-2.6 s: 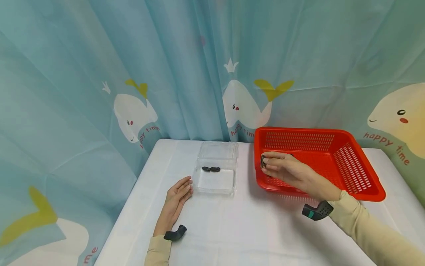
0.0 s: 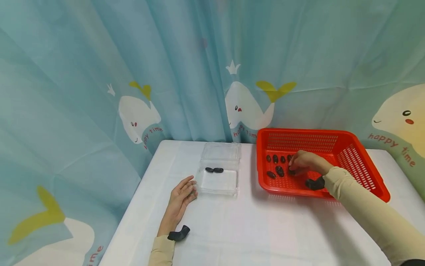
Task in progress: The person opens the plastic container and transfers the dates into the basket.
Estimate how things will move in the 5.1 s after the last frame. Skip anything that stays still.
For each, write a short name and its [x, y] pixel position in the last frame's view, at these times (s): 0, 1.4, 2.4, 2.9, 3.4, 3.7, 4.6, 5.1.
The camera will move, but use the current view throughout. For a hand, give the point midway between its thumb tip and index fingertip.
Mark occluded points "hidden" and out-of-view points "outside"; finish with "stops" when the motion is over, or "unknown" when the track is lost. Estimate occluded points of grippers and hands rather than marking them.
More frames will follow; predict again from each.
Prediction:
right hand: [290, 170] [281, 159] [242, 159] [228, 166] [224, 169] [222, 170] [216, 174] [212, 174]

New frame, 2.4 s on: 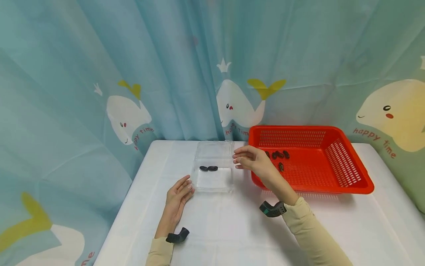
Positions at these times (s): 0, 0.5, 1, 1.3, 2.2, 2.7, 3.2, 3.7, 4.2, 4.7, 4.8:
dark brown date: [212, 168] [212, 168] [212, 168] [212, 168] [209, 169] [207, 170] [205, 173] stops
right hand: [235, 157] [221, 164] [217, 167] [215, 168] [210, 172] [206, 173] [206, 173] [205, 174] [205, 175] stops

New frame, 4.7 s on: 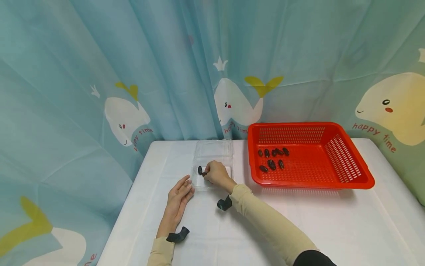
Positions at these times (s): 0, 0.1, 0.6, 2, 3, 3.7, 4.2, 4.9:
dark brown date: [204, 174] [204, 174] [205, 173] [224, 152] [278, 146] [289, 159] [287, 163] [287, 165]
right hand: [205, 177] [205, 177] [204, 175] [224, 150] [280, 143] [288, 157] [287, 162] [286, 162]

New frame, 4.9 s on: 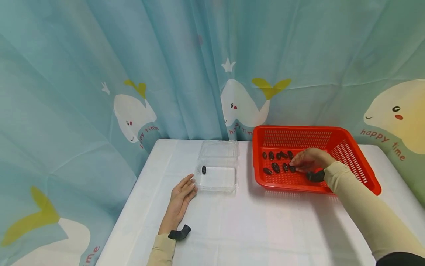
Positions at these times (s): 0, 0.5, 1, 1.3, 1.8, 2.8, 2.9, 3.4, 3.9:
right hand: [291, 165] [291, 164] [284, 153] [273, 147] [255, 142] [221, 164] [220, 165] [209, 170] [201, 172]

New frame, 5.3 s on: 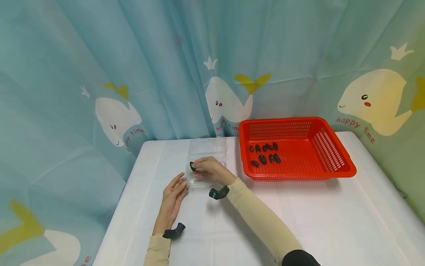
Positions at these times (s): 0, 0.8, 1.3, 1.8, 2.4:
dark brown date: [193, 166] [198, 161] [225, 159] [257, 149] hidden
right hand: [192, 167] [200, 161] [225, 156] [256, 146] unknown

